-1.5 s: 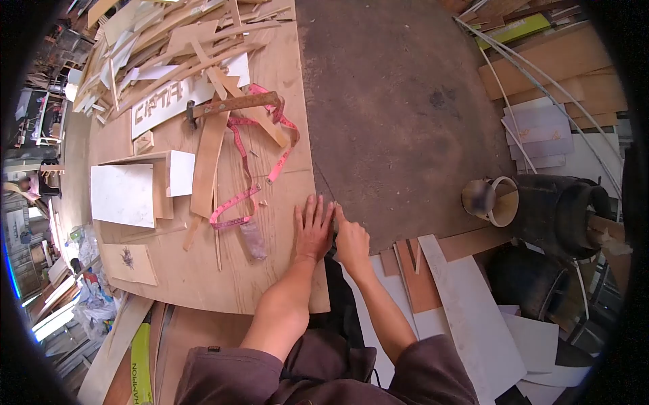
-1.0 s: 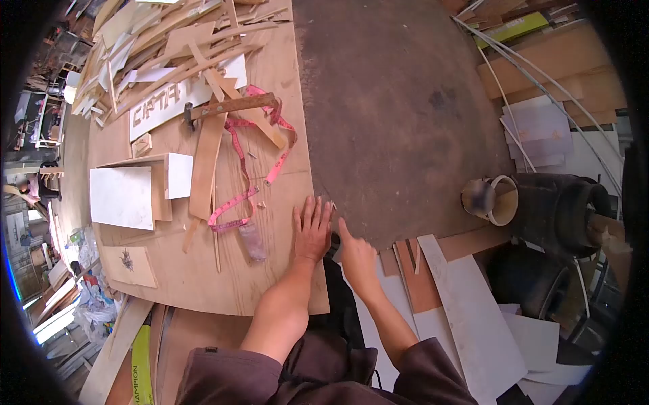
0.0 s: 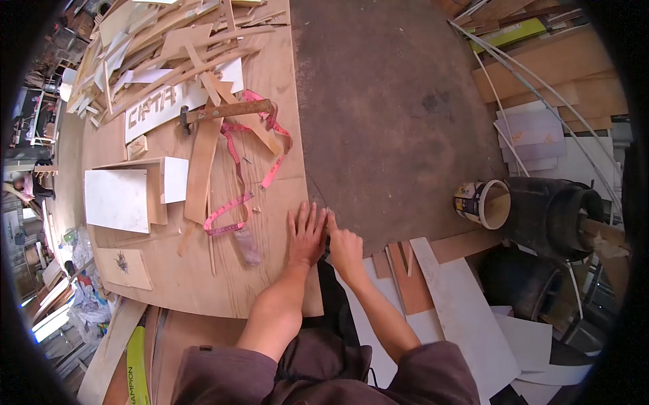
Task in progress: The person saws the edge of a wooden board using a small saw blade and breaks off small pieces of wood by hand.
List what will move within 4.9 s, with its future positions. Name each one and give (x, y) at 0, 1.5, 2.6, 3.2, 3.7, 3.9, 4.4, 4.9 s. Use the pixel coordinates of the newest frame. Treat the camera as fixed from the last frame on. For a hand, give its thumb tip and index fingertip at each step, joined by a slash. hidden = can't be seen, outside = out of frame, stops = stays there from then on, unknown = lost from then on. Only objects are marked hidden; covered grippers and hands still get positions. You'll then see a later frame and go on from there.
thin reddish hacksaw blade: (318, 190) (317, 189) (326, 225) (249, 240) (186, 381) stops
long thin wooden strip: (328, 211) (325, 210) (304, 226) (163, 288) (149, 366) (135, 365) (148, 379) (155, 378)
left hand: (324, 230)/(323, 209) (323, 230)/(322, 210) (305, 234)/(300, 210) (170, 297)/(165, 265) (166, 345)/(161, 326) (168, 363)/(161, 363) (181, 380)/(163, 376) (180, 374)/(164, 361)
right hand: (340, 247)/(336, 217) (339, 244)/(336, 216) (352, 278)/(354, 257) (267, 262)/(267, 241) (177, 347)/(166, 316) (176, 375)/(165, 347) (183, 382)/(181, 363) (192, 370)/(192, 350)

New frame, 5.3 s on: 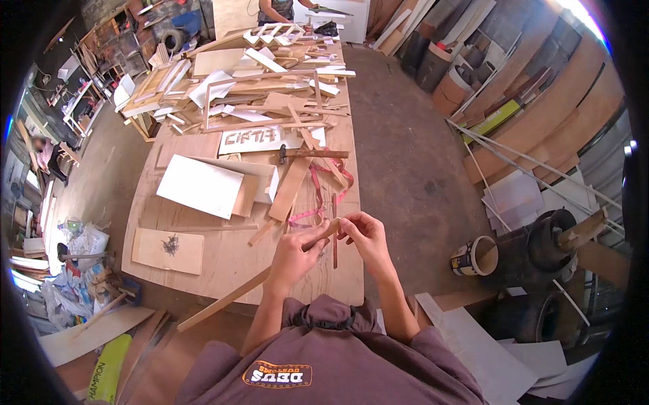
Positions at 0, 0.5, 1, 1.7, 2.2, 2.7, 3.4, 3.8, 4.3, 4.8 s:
thin reddish hacksaw blade: (336, 241) (336, 241) (336, 241) (336, 241) (336, 241) (336, 241) (336, 241) (338, 210) (355, 213) (401, 196)
long thin wooden strip: (259, 278) (268, 282) (324, 241) (315, 243) (310, 263) (296, 244) (295, 261) (299, 261) (327, 243) (367, 230)
left hand: (325, 242)/(327, 223) (332, 246)/(334, 225) (325, 247)/(326, 229) (320, 250)/(320, 240) (321, 245)/(322, 241) (298, 249)/(294, 252) (296, 265)/(292, 267) (301, 263)/(297, 265) (329, 245)/(327, 249) (365, 237)/(366, 226)
right hand: (343, 220)/(340, 221) (350, 225)/(344, 225) (341, 231)/(340, 221) (335, 233)/(333, 216) (333, 230)/(331, 221) (341, 240)/(344, 233) (333, 251)/(338, 249) (334, 257)/(339, 255) (370, 252)/(371, 250) (393, 258)/(394, 247)

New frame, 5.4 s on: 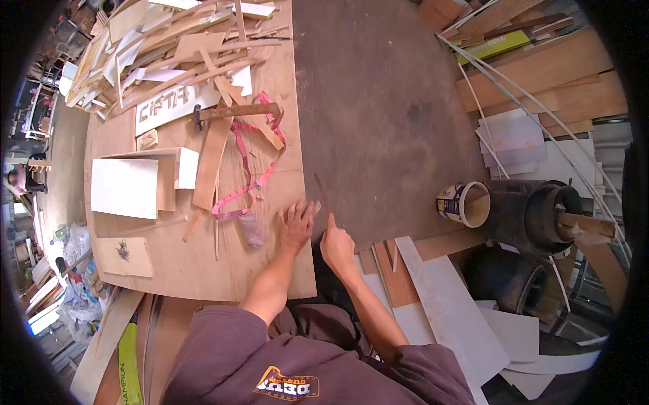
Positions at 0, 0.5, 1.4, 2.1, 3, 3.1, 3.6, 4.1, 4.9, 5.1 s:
long thin wooden strip: (316, 206) (316, 209) (319, 206) (238, 305) (238, 305) (237, 305) (236, 304) (239, 301) (246, 284) (244, 286)
left hand: (310, 219)/(310, 202) (312, 219)/(314, 202) (313, 218)/(317, 203) (313, 218)/(317, 203) (313, 220)/(317, 203) (314, 219)/(317, 203) (314, 219)/(318, 203) (314, 219)/(318, 204) (318, 222)/(324, 206) (319, 221)/(325, 204)
right hand: (328, 234)/(334, 216) (321, 231)/(329, 213) (320, 226)/(324, 220) (323, 221)/(325, 219) (324, 218)/(326, 219) (322, 216)/(324, 217) (319, 212)/(323, 214) (326, 223)/(329, 225) stops

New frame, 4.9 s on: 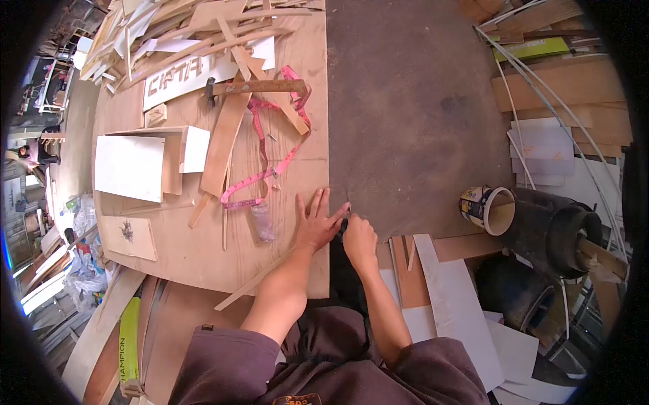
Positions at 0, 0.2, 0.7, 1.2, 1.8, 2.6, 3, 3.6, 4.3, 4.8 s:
thin reddish hacksaw blade: (349, 198) (346, 195) (348, 201) (348, 192) (348, 196) (346, 199) (349, 210) (343, 187) (343, 188) (348, 200)
long thin wooden strip: (253, 282) (251, 285) (245, 292) (245, 291) (254, 279) (242, 307) (243, 305) (245, 302) (242, 305) (242, 307)
right hand: (352, 222)/(353, 224) (352, 221)/(353, 222) (355, 233)/(355, 235) (350, 219)/(352, 219) (355, 228)/(356, 229) (355, 236)/(357, 236) (358, 235)/(358, 236) (352, 223)/(353, 223) (354, 223)/(354, 223) (356, 236)/(357, 238)

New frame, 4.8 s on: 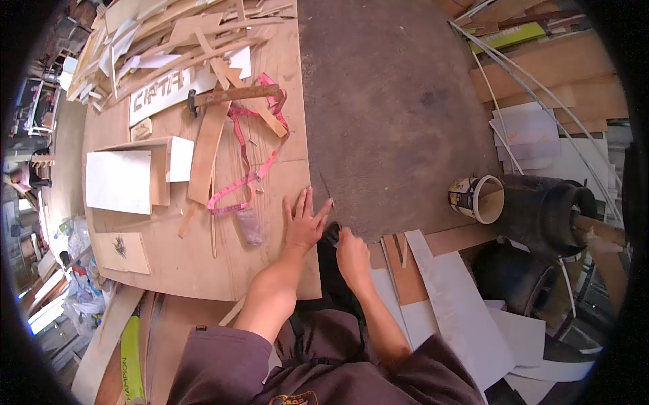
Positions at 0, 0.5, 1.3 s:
thin reddish hacksaw blade: (330, 196) (327, 190) (323, 184)
right hand: (341, 231)/(343, 233) (338, 220)/(339, 226) (338, 221)/(338, 221)

